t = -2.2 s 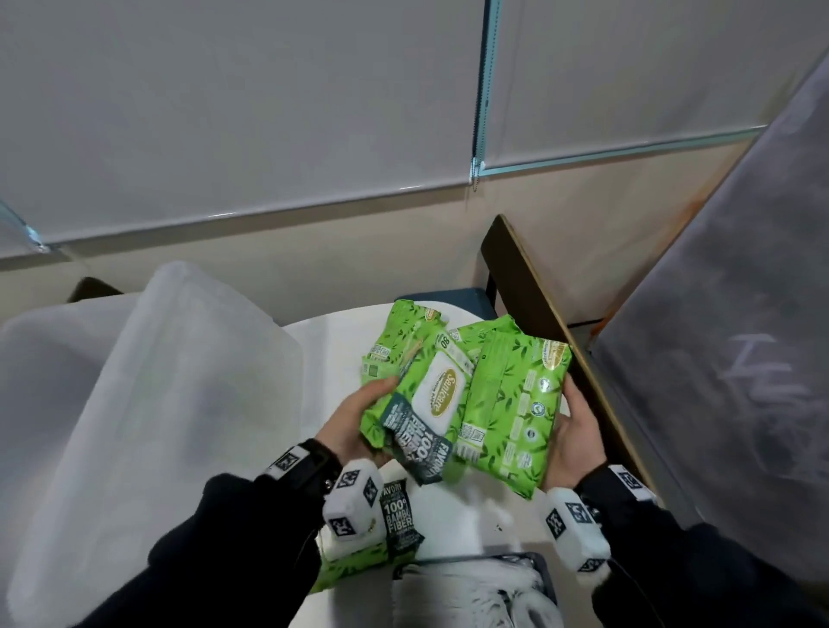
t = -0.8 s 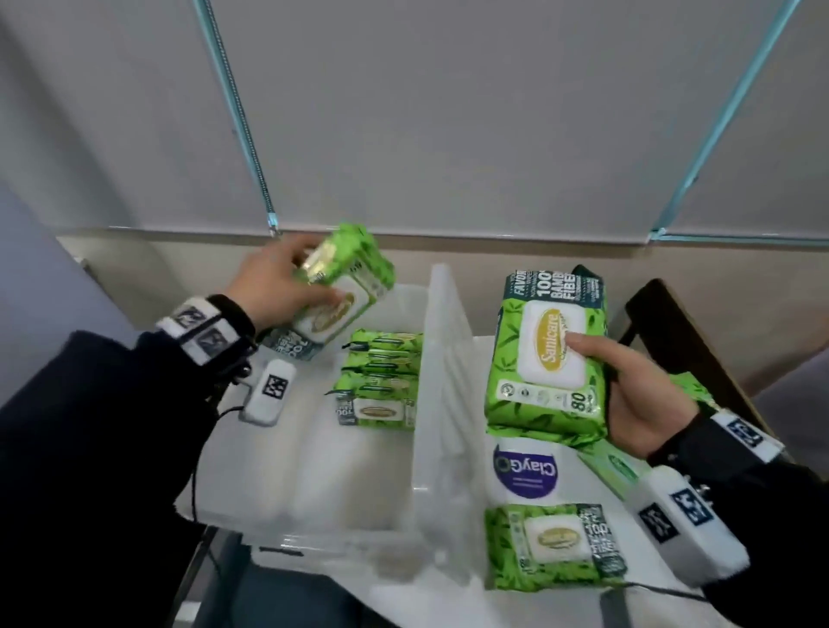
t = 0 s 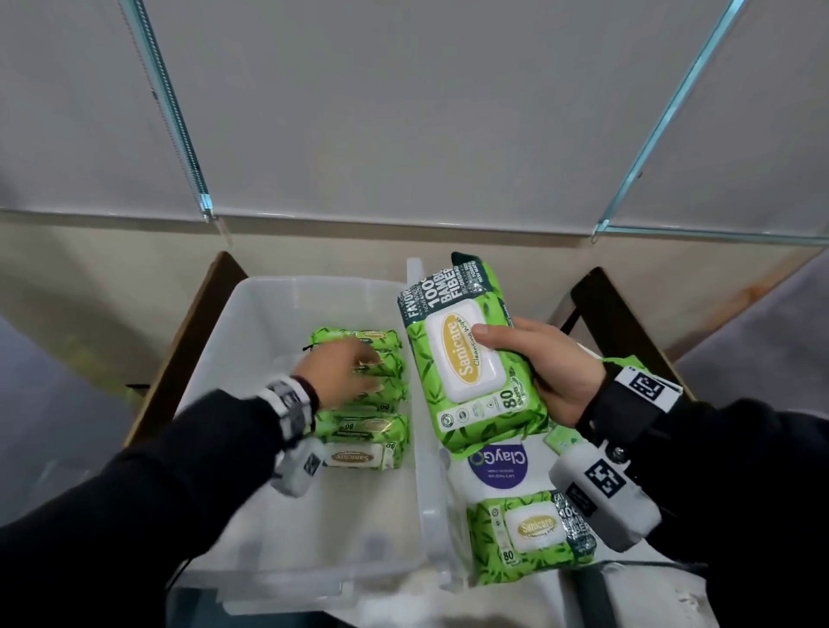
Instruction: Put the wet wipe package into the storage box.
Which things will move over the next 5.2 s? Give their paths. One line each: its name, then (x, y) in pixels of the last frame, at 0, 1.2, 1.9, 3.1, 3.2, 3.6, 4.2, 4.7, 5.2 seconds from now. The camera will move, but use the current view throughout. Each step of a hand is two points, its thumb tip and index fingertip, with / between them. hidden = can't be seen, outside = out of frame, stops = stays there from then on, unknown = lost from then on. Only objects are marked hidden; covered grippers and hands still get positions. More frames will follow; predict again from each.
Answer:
large green wet wipe pack: (469, 356) (358, 468) stops
large green wet wipe pack: (542, 360) (542, 360) (542, 360) (552, 357) (544, 358) (530, 362) (499, 391) (505, 403) (495, 404)
large green wet wipe pack: (624, 366) (624, 366) (624, 366) (621, 381) (613, 383) (582, 389) (604, 421) (599, 424) (603, 434)
left hand: (382, 382)/(382, 360) (350, 487)/(358, 431) (317, 372)/(316, 389) (601, 364)/(576, 333) (591, 371)/(565, 342) (576, 378)/(549, 337) (531, 384)/(509, 369) (550, 391)/(519, 390) (538, 399)/(565, 403)
right hand: (474, 338)/(459, 334) (402, 379)/(427, 358) (409, 377)/(429, 359) (686, 392)/(682, 363) (673, 393)/(666, 363) (618, 408)/(603, 356) (627, 394)/(618, 395) (626, 409)/(624, 404) (636, 418)/(606, 371)

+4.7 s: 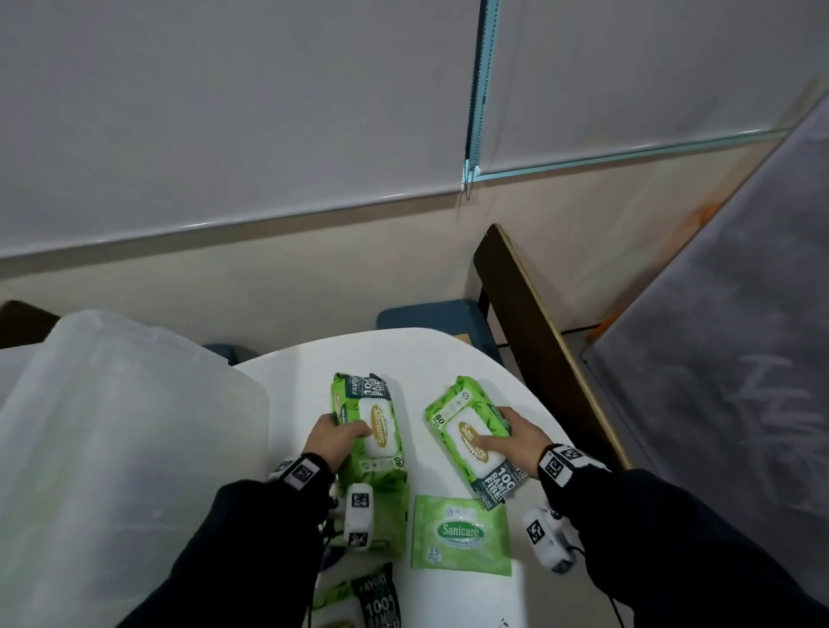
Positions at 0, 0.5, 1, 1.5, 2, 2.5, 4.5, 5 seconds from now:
large green wet wipe pack: (368, 427) (354, 432) (354, 414) (95, 284) outside outside hidden outside
large green wet wipe pack: (475, 440) (475, 455) (504, 467) (536, 456) (343, 541) outside hidden outside
left hand: (372, 431)/(353, 426) (366, 440)/(407, 435) (357, 433)/(336, 397) (69, 298)/(84, 235) outside outside/(41, 618) unknown
right hand: (469, 441)/(486, 423) (488, 447)/(453, 386) (494, 477)/(483, 430) (517, 450)/(528, 429) (305, 534)/(316, 474) outside unknown

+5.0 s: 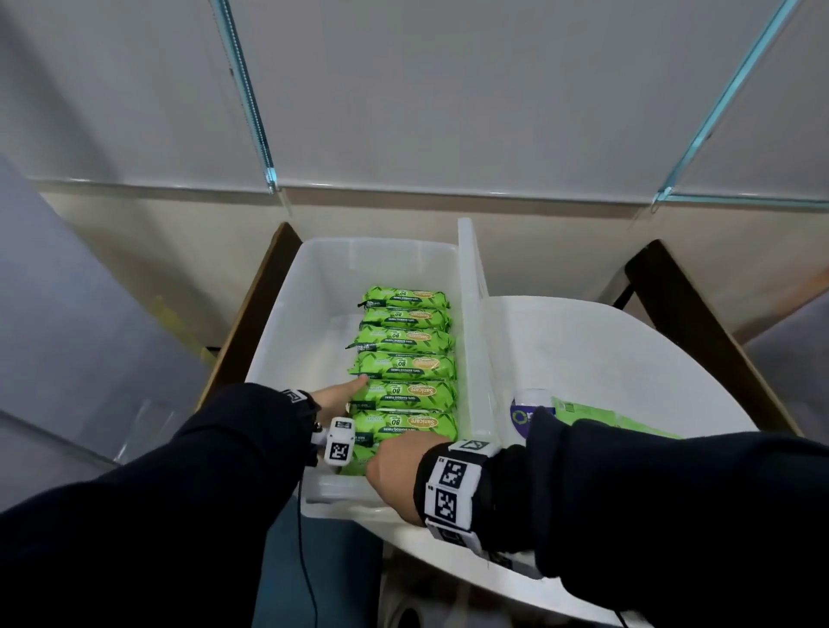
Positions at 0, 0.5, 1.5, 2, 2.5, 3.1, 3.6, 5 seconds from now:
large green wet wipe pack: (363, 460) (367, 463) (359, 464) (360, 460) (400, 457) stops
large green wet wipe pack: (558, 483) (558, 483) (558, 483) (558, 483) (558, 483) (558, 483) (571, 474) (351, 311)
left hand: (369, 376)/(349, 394) (354, 344)/(339, 373) (368, 311)/(380, 329) (389, 271)/(382, 292) (436, 236)/(437, 226) (700, 440)/(678, 389) (600, 526)/(611, 436) (365, 329)/(343, 307)
right hand: (409, 482)/(402, 483) (408, 492)/(399, 461) (409, 482)/(406, 478) outside (399, 413)/(382, 390) (717, 425)/(709, 424) (689, 468)/(684, 467) (456, 312)/(478, 284)

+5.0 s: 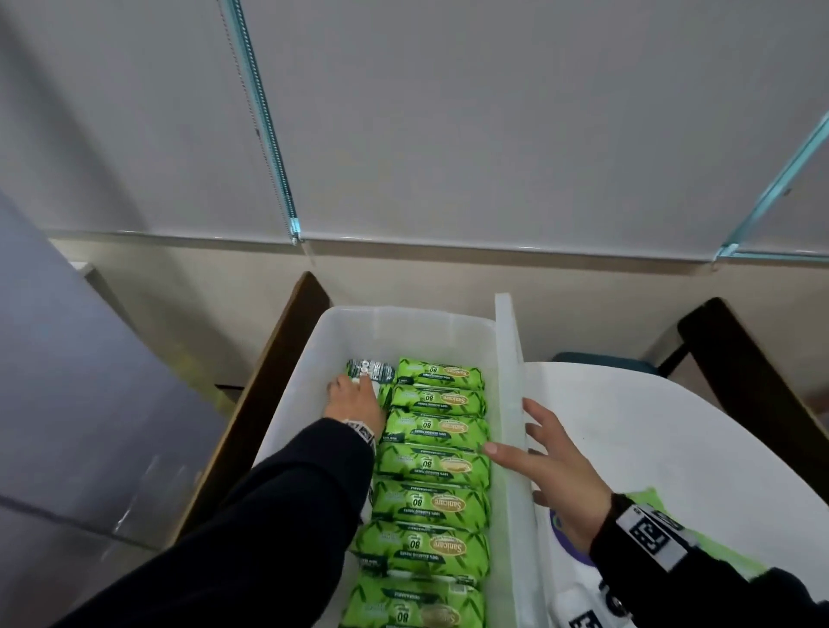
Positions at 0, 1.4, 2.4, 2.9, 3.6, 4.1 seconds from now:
large green wet wipe pack: (367, 386) (359, 432) stops
small light green wipe pack: (725, 554) (725, 554) (644, 478) (605, 357) (367, 352) (355, 377)
small light green wipe pack: (648, 502) hidden (633, 522) (656, 473) (568, 376) (553, 402)
left hand: (381, 409)/(359, 381) (732, 558)/(723, 525) (658, 482)/(651, 471) (625, 391)/(612, 346) (361, 356)/(360, 293) (320, 369)/(350, 343)
right hand: (489, 450)/(515, 390) (785, 570)/(783, 551) (672, 551)/(642, 500) (691, 472)/(664, 481) (569, 411)/(551, 391) (552, 435)/(531, 413)

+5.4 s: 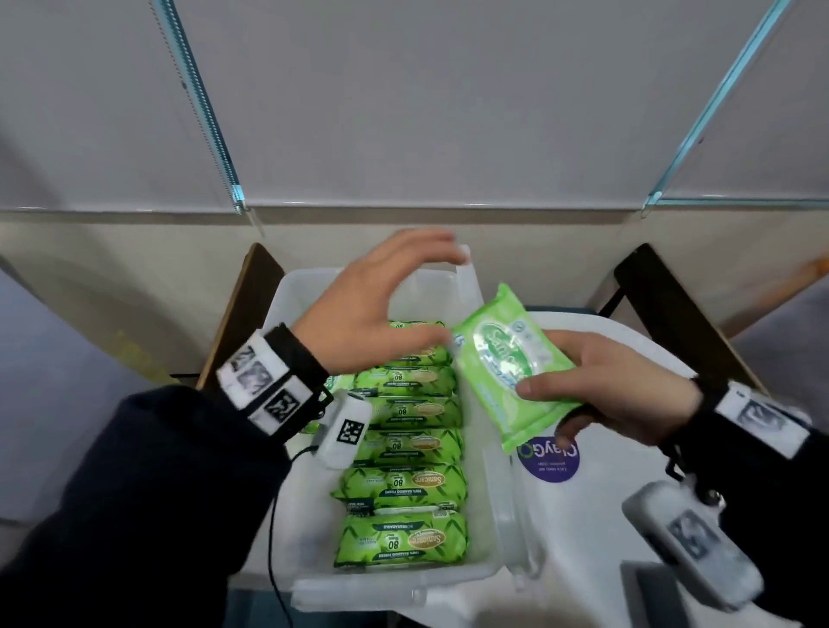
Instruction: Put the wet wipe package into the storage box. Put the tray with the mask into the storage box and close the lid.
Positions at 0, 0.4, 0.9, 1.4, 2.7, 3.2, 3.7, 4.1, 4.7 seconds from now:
small light green wipe pack: (513, 366) (423, 263) (334, 358) (336, 351) (336, 368) stops
blue tray with white masks: (654, 598) (654, 598) hidden hidden outside (791, 584) outside (375, 452) (357, 489)
left hand: (446, 327)/(457, 259) (410, 312)/(396, 275) (353, 375)/(323, 377) (337, 372)/(346, 345) outside/(761, 566) outside/(751, 510) outside/(724, 313) (376, 431)/(281, 387) (374, 468)/(346, 450)
right hand: (517, 391)/(499, 368) (494, 294)/(473, 295) (515, 397)/(505, 388) (536, 415)/(523, 411) outside/(763, 561) outside/(762, 512) outside outside/(454, 578) (382, 581)/(371, 568)

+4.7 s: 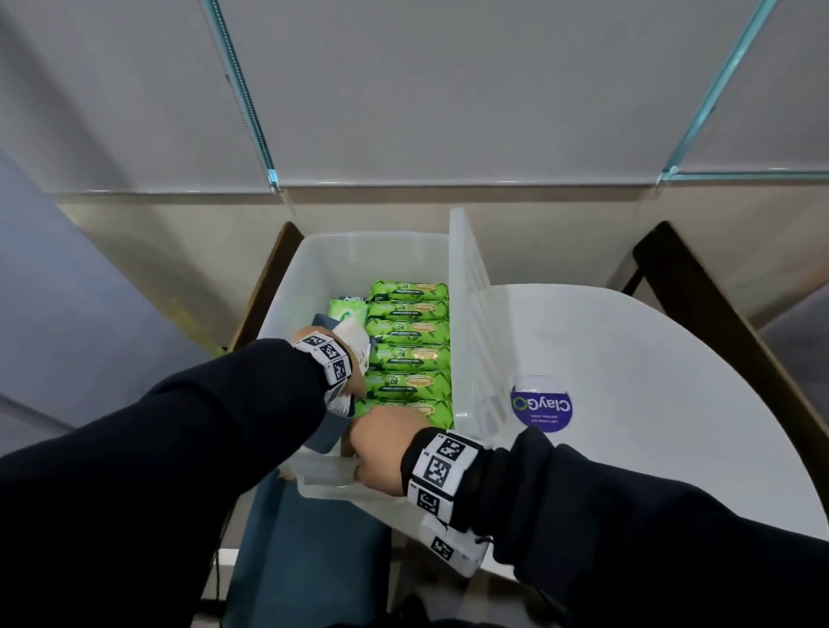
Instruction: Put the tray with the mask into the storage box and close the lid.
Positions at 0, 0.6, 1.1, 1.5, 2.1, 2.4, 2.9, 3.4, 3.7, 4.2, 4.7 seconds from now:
blue tray with white masks: (339, 369) (323, 366) (317, 370) (327, 374) (322, 382) (322, 382) (322, 382) (322, 382) (322, 382) hidden hidden
translucent plastic storage box: (369, 356) (369, 356) (369, 356) (369, 356) (367, 358) (405, 358) (523, 351) (664, 363) (771, 371) (771, 371) (719, 406)
translucent plastic box lid: (477, 337) (477, 337) (477, 337) (477, 337) (477, 349) (513, 345) (634, 332) (780, 330) (788, 274) (629, 353) (613, 351)
left hand: (368, 385)/(344, 365) (356, 401)/(332, 371) (348, 414)/(323, 384) (351, 428)/(329, 388) (284, 370)/(269, 327) (307, 378)/(304, 332) (432, 360)/(413, 319) (560, 365)/(520, 323) (781, 253)/(725, 248) (571, 365)/(538, 355) (536, 303)/(500, 277)
right hand: (365, 461)/(359, 456) (353, 469)/(344, 455) (355, 467)/(344, 454) (359, 466)/(348, 453) (447, 385)/(475, 343) (511, 371)/(511, 327) (663, 367)/(639, 324) outside/(819, 322) outside (776, 391)/(777, 352) (757, 380)/(755, 368)

